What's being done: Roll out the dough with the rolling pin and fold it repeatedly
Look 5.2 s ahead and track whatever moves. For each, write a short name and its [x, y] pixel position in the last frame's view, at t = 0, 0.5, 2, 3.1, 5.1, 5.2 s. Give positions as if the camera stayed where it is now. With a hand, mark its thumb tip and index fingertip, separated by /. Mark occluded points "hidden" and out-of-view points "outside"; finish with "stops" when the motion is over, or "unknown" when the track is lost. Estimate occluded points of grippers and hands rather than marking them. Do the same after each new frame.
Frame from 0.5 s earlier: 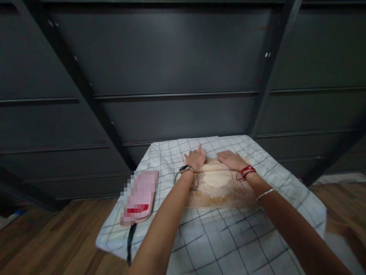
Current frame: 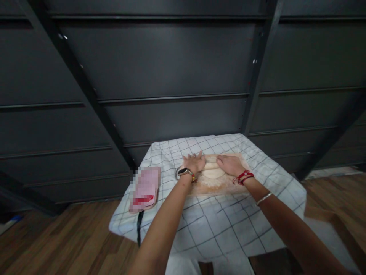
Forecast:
right hand: [218, 159]/[218, 160] [219, 166]/[223, 167] [215, 159]/[213, 154] [218, 161]/[212, 155] [217, 155]/[215, 148] [217, 155]/[215, 152]

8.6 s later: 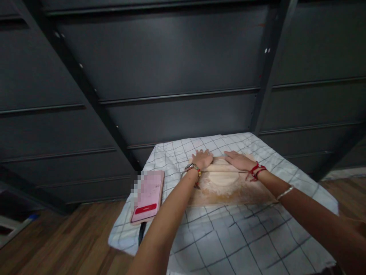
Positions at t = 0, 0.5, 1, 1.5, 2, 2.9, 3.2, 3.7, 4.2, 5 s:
wooden rolling pin: [222, 168] [222, 174] [222, 171] [222, 171] [220, 177] [221, 172] [219, 175] [218, 182] [225, 173] [221, 177]
left hand: [214, 157]/[212, 157] [214, 162]/[214, 161] [215, 164]/[214, 163] [214, 162]/[213, 159] [213, 165]/[213, 161] [212, 162]/[211, 163] [212, 165]/[212, 163] [209, 174]/[211, 166] [216, 161]/[216, 152] [214, 167]/[217, 159]
right hand: [225, 160]/[222, 156] [225, 165]/[220, 160] [226, 166]/[221, 161] [227, 167]/[222, 161] [225, 169]/[220, 162] [225, 167]/[221, 165] [227, 176]/[226, 170] [233, 194]/[224, 180] [230, 167]/[224, 163] [228, 181]/[226, 172]

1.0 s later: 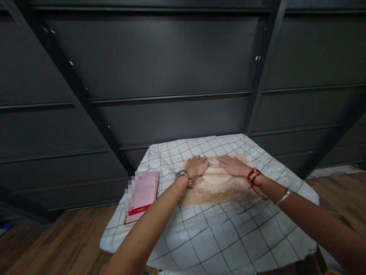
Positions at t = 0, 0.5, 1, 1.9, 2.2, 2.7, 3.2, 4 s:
wooden rolling pin: [216, 171] [216, 171] [215, 176] [215, 172] [214, 175] [213, 181] [220, 173] [215, 176]
left hand: [209, 164]/[208, 163] [209, 162]/[207, 159] [207, 165]/[208, 161] [206, 162]/[206, 164] [206, 165]/[207, 163] [204, 174]/[206, 166] [211, 161]/[210, 153] [209, 167]/[212, 159]
right hand: [220, 166]/[215, 161] [221, 166]/[216, 161] [219, 168]/[214, 162] [219, 166]/[215, 164] [221, 175]/[220, 170] [227, 192]/[218, 179] [224, 167]/[218, 163] [222, 180]/[220, 172]

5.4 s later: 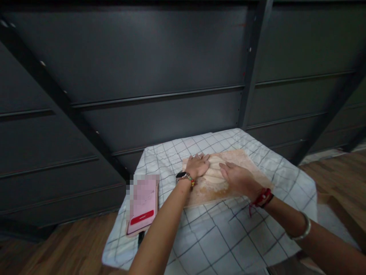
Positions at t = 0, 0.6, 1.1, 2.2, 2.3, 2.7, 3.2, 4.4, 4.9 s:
wooden rolling pin: [216, 173] [213, 178] [212, 179] [215, 168] [214, 169] [209, 175] [223, 163] [209, 176] [210, 178]
right hand: [223, 172]/[221, 168] [222, 183]/[219, 173] [228, 189]/[217, 180] [224, 173]/[222, 169] [223, 178]/[222, 170] [221, 193]/[212, 180] [232, 166]/[227, 161] [223, 196]/[213, 187] [223, 198]/[211, 191]

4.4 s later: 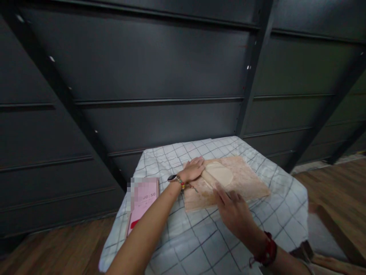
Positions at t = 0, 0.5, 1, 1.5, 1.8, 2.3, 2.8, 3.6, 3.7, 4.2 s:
wooden rolling pin: [211, 180] [212, 182] [217, 172] [213, 180] [213, 185] [220, 172] [221, 168] [222, 175] [224, 176] [227, 182]
left hand: [204, 166]/[205, 161] [207, 168]/[204, 162] [213, 159]/[212, 151] [212, 170]/[211, 161] unknown
right hand: [225, 201]/[215, 191] [225, 202]/[213, 195] [227, 171]/[222, 167] [223, 187]/[219, 177] [227, 198]/[215, 184] [237, 175]/[226, 168] unknown

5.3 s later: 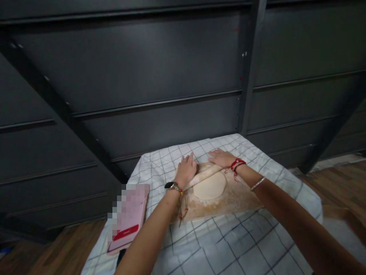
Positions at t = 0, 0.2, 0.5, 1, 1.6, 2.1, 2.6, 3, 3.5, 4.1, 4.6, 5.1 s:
wooden rolling pin: [206, 174] [205, 174] [209, 176] [219, 183] [223, 196] [207, 172] [207, 172] [210, 180] [212, 193] [212, 177] [211, 173] [211, 182]

